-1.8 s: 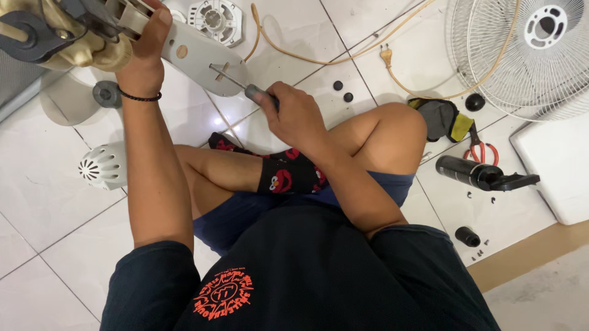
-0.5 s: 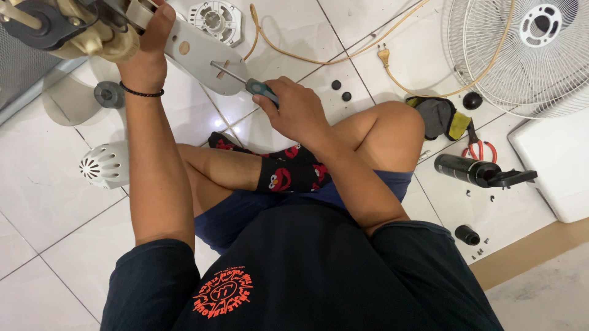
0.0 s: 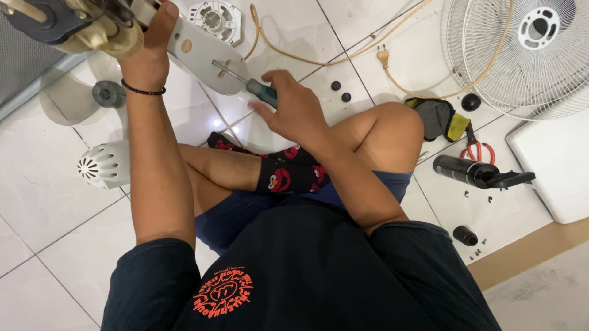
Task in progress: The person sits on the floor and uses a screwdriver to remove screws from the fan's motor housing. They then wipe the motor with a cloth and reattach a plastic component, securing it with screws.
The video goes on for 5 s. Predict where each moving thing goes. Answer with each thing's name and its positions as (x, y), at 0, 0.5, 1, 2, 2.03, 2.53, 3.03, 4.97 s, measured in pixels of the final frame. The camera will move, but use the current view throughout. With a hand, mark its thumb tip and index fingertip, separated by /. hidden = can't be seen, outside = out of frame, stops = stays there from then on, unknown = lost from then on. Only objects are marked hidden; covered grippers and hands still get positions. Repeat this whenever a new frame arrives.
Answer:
teal-handled screwdriver: (252, 85) (253, 86) (253, 85) (255, 83) (255, 83) (256, 84) (257, 83) (271, 77)
white fan body with exposed motor and cord: (172, 35) (174, 36) (176, 37) (178, 34) (178, 34) (183, 35) (184, 33) hidden
left hand: (169, 12)/(162, 6) (173, 12)/(168, 10) (175, 13)/(167, 7) (177, 8)/(165, 6) (177, 9)/(165, 6) (182, 11)/(170, 10) (184, 12)/(173, 13) unknown
right hand: (255, 105)/(269, 80) (256, 110)/(272, 78) (257, 102)/(273, 83) (257, 98)/(274, 84) (258, 94)/(274, 85) (259, 100)/(275, 80) (258, 106)/(278, 78) (273, 89)/(286, 81)

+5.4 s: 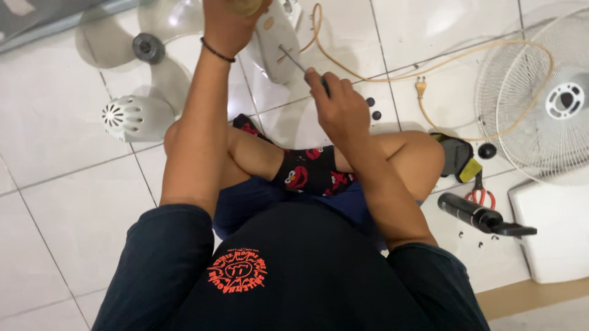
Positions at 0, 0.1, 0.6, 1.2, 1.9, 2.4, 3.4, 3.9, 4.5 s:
teal-handled screwdriver: (309, 75) (308, 77) (300, 77) (304, 81) (303, 79) (303, 91) (327, 60) (352, 65) (374, 127)
white fan body with exposed motor and cord: (265, 20) (260, 20) (239, 16) (245, 22) (242, 19) (240, 33) (227, 50) (187, 45) (240, 81)
left hand: outside outside outside outside outside (252, 6)/outside (235, 31)/outside (175, 12)/outside (211, 57)/(208, 51)
right hand: (313, 90)/(311, 69) (310, 95)/(308, 69) (307, 95)/(301, 74) (314, 99)/(305, 77) (311, 94)/(300, 70) (306, 108)/(314, 82) (329, 71)/(332, 58) (354, 77)/(359, 62) (374, 141)/(380, 126)

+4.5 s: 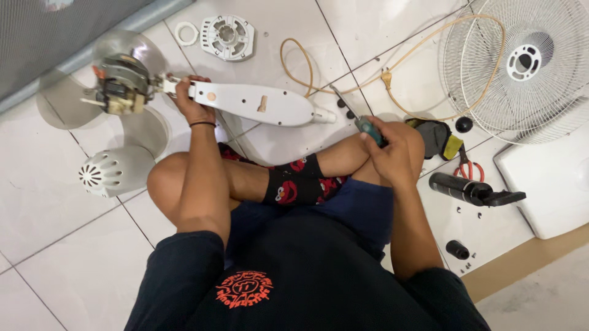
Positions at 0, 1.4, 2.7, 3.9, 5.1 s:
teal-handled screwdriver: (360, 121) (337, 128) (318, 151) (318, 150) (311, 159)
white fan body with exposed motor and cord: (219, 97) (235, 98) stops
left hand: (184, 81)/(180, 75) (207, 87)/(211, 90) (273, 128)/(277, 118) (277, 125)/(283, 126) (286, 122)/(290, 124)
right hand: (362, 136)/(365, 119) (339, 141)/(341, 123) (323, 162)/(323, 145) (321, 159)/(325, 143) (321, 162)/(314, 159)

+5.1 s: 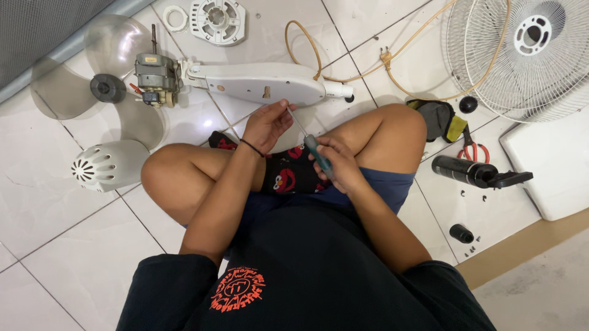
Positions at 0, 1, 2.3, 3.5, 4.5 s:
teal-handled screwdriver: (310, 142) (316, 118) (314, 79) (306, 72) (306, 72)
white fan body with exposed motor and cord: (230, 80) (237, 77) (246, 87) stops
left hand: (282, 102)/(287, 104) (259, 101)/(265, 59) (269, 103)/(262, 60) stops
right hand: (320, 145)/(313, 141) (318, 129)/(321, 122) (317, 94)/(325, 84) (308, 85)/(309, 78) (306, 85)/(319, 80)

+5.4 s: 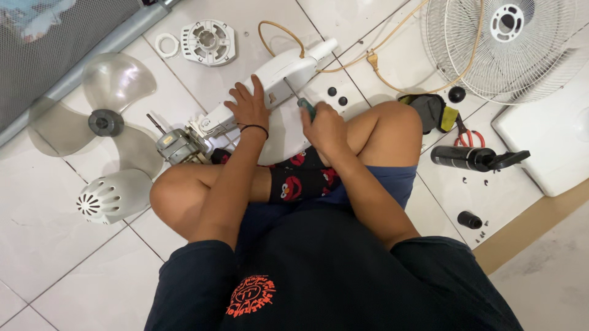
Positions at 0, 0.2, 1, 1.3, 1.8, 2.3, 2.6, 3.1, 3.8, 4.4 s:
left hand: (268, 108)/(253, 74) (271, 104)/(247, 76) (281, 90)/(259, 56) (280, 87)/(261, 51) stops

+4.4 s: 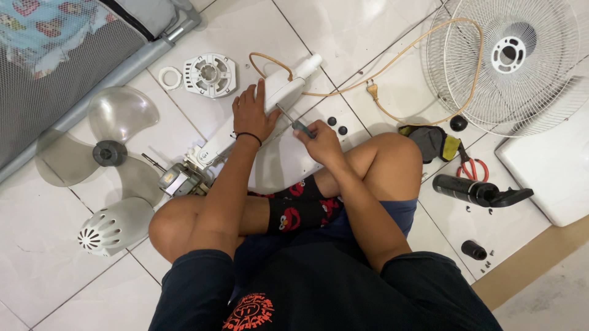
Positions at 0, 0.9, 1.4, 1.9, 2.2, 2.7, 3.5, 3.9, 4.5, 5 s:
teal-handled screwdriver: (296, 125) (296, 124) (296, 125) (296, 125) (296, 124) (296, 126) (296, 126) (295, 125) (294, 125) (316, 139)
right hand: (295, 132)/(307, 135) (297, 130)/(307, 135) (298, 128)/(305, 137) (295, 132)/(307, 135) (295, 130)/(307, 133) (295, 131)/(307, 133) (293, 136)/(300, 118) (293, 130)/(294, 119) (292, 132)/(293, 119) (319, 146)/(321, 137)

